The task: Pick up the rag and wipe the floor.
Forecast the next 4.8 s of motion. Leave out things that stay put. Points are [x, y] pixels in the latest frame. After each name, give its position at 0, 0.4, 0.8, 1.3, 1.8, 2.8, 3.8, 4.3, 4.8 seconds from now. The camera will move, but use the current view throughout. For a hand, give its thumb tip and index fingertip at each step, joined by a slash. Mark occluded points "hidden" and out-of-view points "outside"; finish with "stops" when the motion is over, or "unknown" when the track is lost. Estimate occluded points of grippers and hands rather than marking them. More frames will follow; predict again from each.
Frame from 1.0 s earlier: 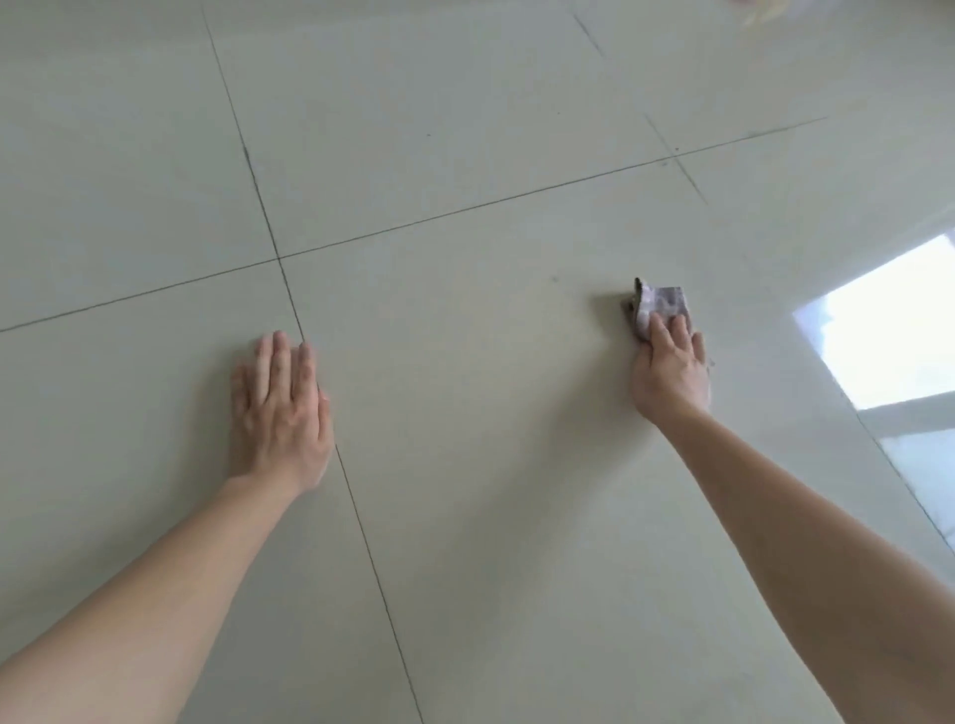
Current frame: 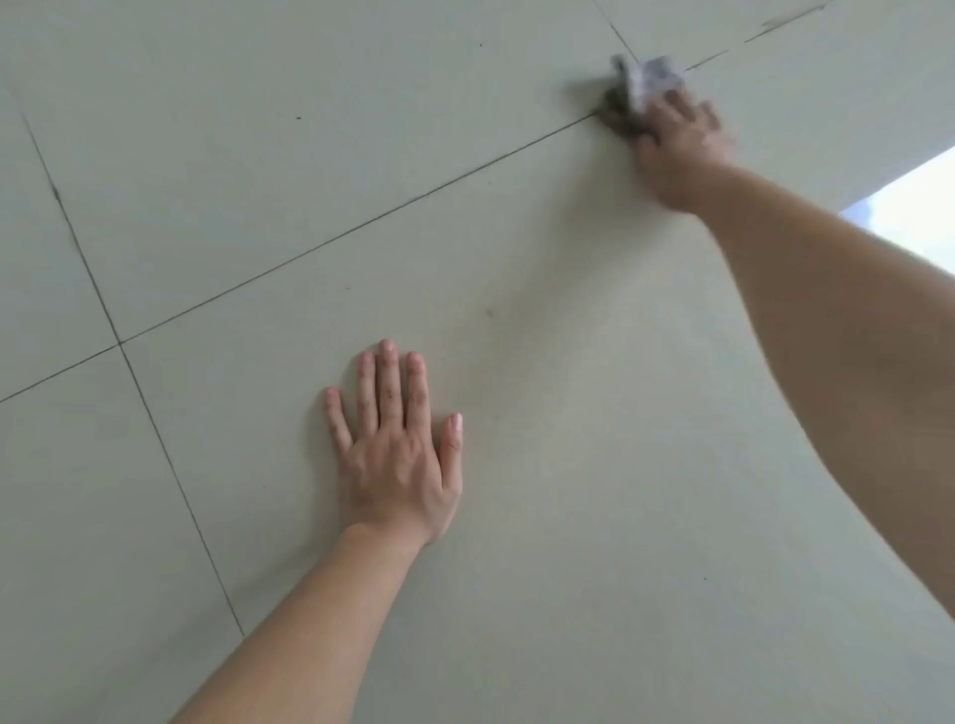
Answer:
small grey patterned rag: [642, 93] [433, 215] [837, 222] [733, 434] [641, 438] outside [564, 577] [624, 671] hidden
left hand: [448, 415]/[405, 359] [444, 412]/[399, 359] [446, 416]/[403, 359] [475, 486]/[433, 419] [507, 599]/[491, 540] [495, 618]/[474, 548] [327, 620]/[296, 560] outside unknown
right hand: [638, 136]/[640, 90] [466, 253]/[436, 224] [801, 274]/[814, 236] [774, 495]/[748, 437] [678, 489]/[644, 435] outside [584, 665]/[572, 596] outside/[656, 691] unknown

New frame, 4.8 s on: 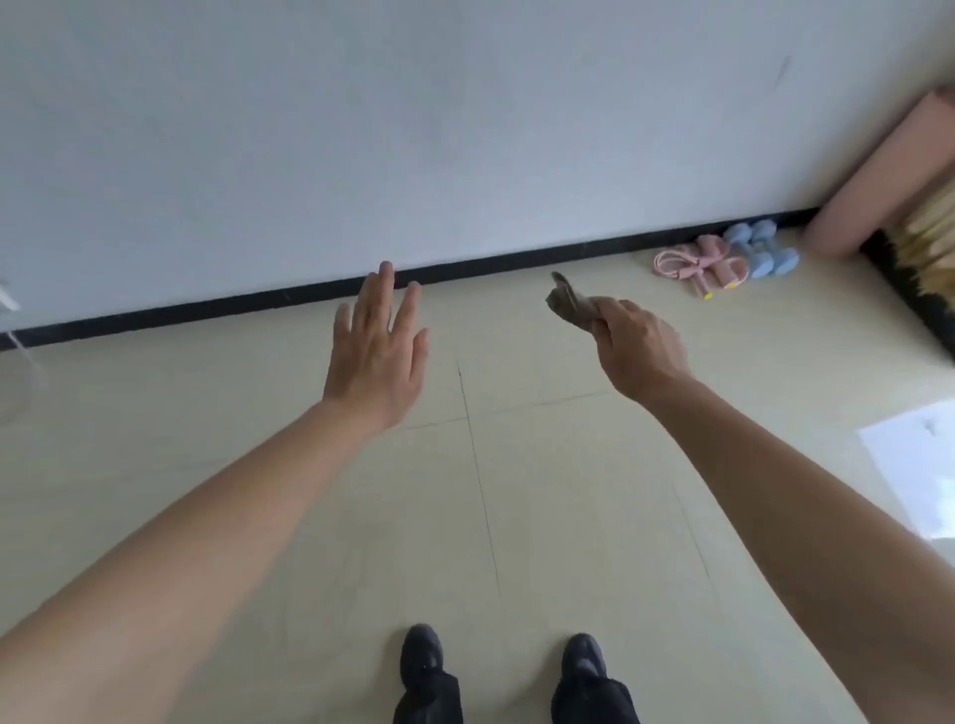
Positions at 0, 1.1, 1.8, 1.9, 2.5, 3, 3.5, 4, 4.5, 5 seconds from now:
small grey patterned rag: [573, 305] hidden hidden hidden hidden hidden hidden outside outside outside

